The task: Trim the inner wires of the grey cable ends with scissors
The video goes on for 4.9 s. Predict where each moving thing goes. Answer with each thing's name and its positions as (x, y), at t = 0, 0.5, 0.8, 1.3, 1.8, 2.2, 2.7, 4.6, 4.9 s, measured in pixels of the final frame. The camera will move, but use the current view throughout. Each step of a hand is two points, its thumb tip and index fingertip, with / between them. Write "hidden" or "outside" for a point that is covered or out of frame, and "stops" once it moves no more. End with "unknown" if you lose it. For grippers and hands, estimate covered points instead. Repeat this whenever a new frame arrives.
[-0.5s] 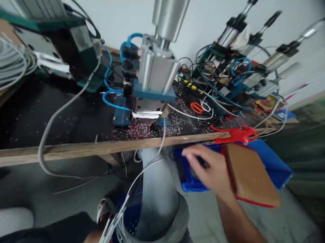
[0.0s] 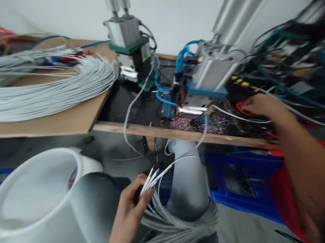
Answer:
bundle of grey cables: (155, 199) (150, 206) (151, 206) (153, 209) (154, 210) (154, 211) (155, 211) (178, 166) (173, 159)
orange-handled scissors: (227, 142) (204, 186) (172, 199) (170, 202) (170, 205) (169, 207) (170, 209) (250, 113) (250, 113)
left hand: (155, 190)/(154, 195) (148, 180)/(145, 185) (150, 182)/(147, 187) (155, 184)/(152, 188) (157, 185)/(153, 190) (157, 185)/(153, 191) (157, 186)/(153, 192) (189, 168)/(185, 172) (185, 159)/(178, 163)

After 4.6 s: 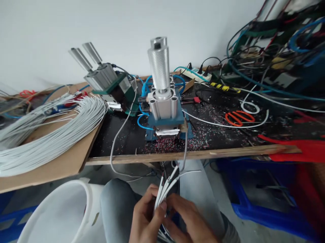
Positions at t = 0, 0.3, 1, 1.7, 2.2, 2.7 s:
bundle of grey cables: (161, 196) (155, 189) (140, 221) (165, 195) (161, 191) (149, 193)
left hand: (167, 200)/(167, 203) (165, 188)/(163, 192) (151, 223)/(148, 231) (170, 193)/(169, 203) (167, 191)/(168, 199) (153, 192)/(154, 202)

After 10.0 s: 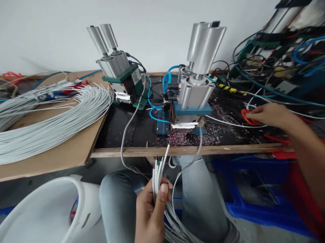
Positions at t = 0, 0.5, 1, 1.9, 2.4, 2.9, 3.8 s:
bundle of grey cables: (169, 213) (174, 212) (175, 215) (173, 219) (174, 217) (169, 213) (172, 216)
orange-handled scissors: (250, 117) (204, 206) (192, 206) (192, 198) (195, 198) (193, 199) (190, 202)
left hand: (166, 181)/(169, 189) (173, 181)/(175, 191) (174, 183)/(175, 193) (172, 184)/(175, 194) (173, 186)/(174, 197) (163, 182)/(165, 192) (169, 184)/(174, 198)
right hand: (245, 109)/(254, 116) (191, 209)/(202, 200) (182, 204)/(197, 209) (182, 196)/(193, 201) (191, 193)/(198, 197) unknown

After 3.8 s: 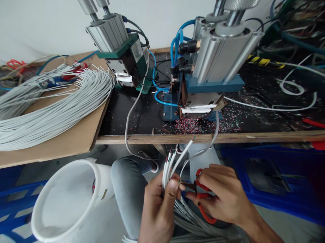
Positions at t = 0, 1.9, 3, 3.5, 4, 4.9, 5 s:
bundle of grey cables: (182, 211) (178, 210) (179, 211) (178, 209) (174, 209) (182, 201) (182, 203)
orange-handled scissors: (201, 192) (223, 190) (209, 192) (280, 97) (277, 102) stops
left hand: (178, 176)/(183, 190) (168, 180)/(172, 192) (176, 183)/(172, 190) (158, 175)/(156, 164) (158, 174)/(159, 177) (177, 173)/(174, 176) (187, 177)/(182, 185)
right hand: (190, 187)/(205, 195) (211, 180)/(227, 191) (200, 188)/(217, 195) (268, 106)/(288, 103) (180, 188)/(171, 182) (186, 195)/(186, 189) (184, 206)/(184, 197)

